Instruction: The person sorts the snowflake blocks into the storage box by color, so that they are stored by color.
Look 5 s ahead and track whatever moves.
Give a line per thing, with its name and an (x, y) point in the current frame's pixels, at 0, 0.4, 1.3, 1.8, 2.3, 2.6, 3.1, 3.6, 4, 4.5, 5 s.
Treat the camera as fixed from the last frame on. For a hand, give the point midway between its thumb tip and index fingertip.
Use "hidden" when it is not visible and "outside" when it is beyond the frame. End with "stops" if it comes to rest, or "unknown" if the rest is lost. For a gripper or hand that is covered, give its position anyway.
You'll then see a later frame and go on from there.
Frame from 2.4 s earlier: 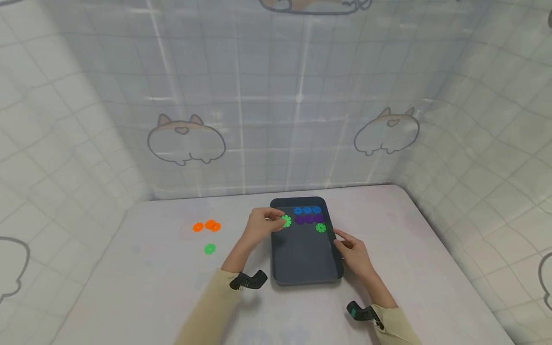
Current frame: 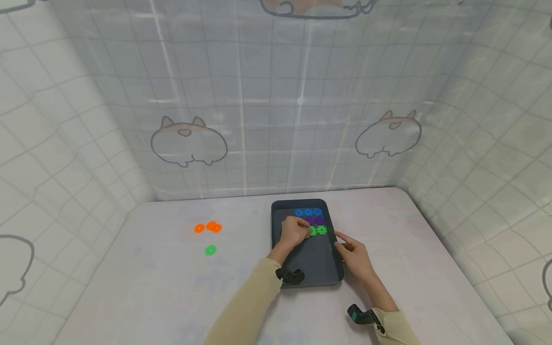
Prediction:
green snowflake block: (210, 250) (210, 250) (210, 250) (210, 250) (210, 250) (210, 250) (210, 250) (210, 250) (210, 251) (215, 251) (244, 240)
left hand: (303, 229) (303, 229) (304, 229) (304, 229) (286, 225) (250, 231) (209, 245) (198, 251) (198, 254) (205, 253) (234, 239)

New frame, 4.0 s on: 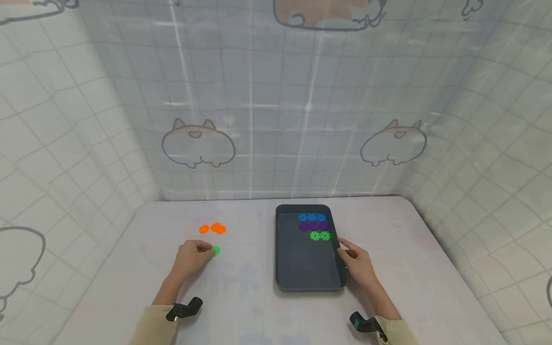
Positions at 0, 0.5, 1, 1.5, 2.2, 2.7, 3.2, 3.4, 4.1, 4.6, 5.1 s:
green snowflake block: (215, 251) (220, 251) (248, 241) (275, 231) (302, 227) (309, 233) stops
left hand: (203, 254) (210, 252) (238, 240) (265, 230) (294, 225) (301, 230) (301, 232) stops

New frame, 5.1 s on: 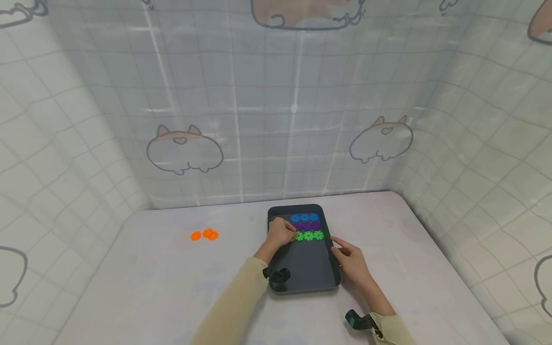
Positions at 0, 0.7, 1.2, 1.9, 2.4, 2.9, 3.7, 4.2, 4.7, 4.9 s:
orange snowflake block: (196, 236) (196, 236) (196, 236) (196, 236) (196, 236) (196, 236) (198, 236) (214, 231) (239, 232) (250, 231)
left hand: (290, 234) (290, 235) (289, 226) (216, 221) (187, 232) (187, 235) (187, 234) (203, 231) (229, 232) (240, 229)

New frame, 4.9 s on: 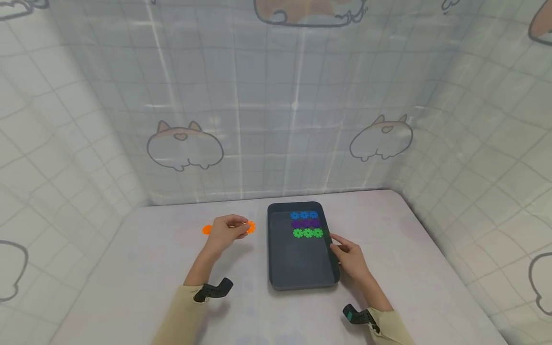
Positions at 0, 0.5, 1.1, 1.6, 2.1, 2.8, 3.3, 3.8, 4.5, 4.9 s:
orange snowflake block: (250, 227) (283, 228) (313, 231) (324, 235) (323, 239) (322, 243) stops
left hand: (240, 226) (274, 227) (305, 229) (316, 233) (316, 237) (314, 242) stops

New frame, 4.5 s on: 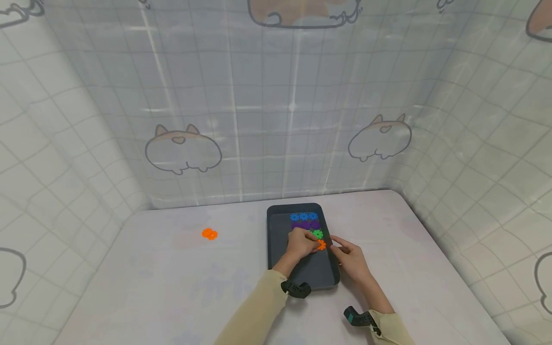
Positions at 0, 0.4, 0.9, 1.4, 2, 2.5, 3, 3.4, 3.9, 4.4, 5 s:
orange snowflake block: (207, 233) (207, 233) (207, 233) (207, 233) (207, 233) (207, 233) (207, 233) (207, 233) (207, 233) (205, 234) (226, 234)
left hand: (313, 245) (312, 245) (313, 245) (311, 241) (252, 197) (206, 205) (195, 222) (195, 231) (198, 236) (195, 235) (217, 235)

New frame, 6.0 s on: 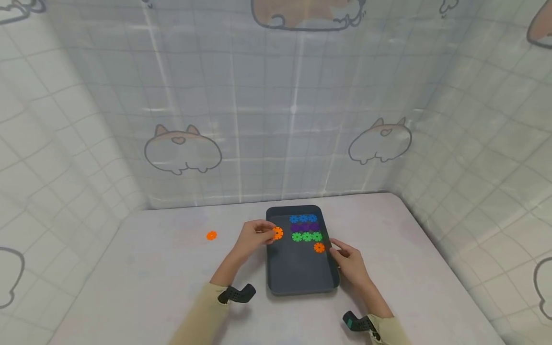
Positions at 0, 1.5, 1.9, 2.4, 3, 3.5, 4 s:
orange snowflake block: (277, 233) (308, 244) stops
left hand: (267, 232) (301, 243) (300, 245) stops

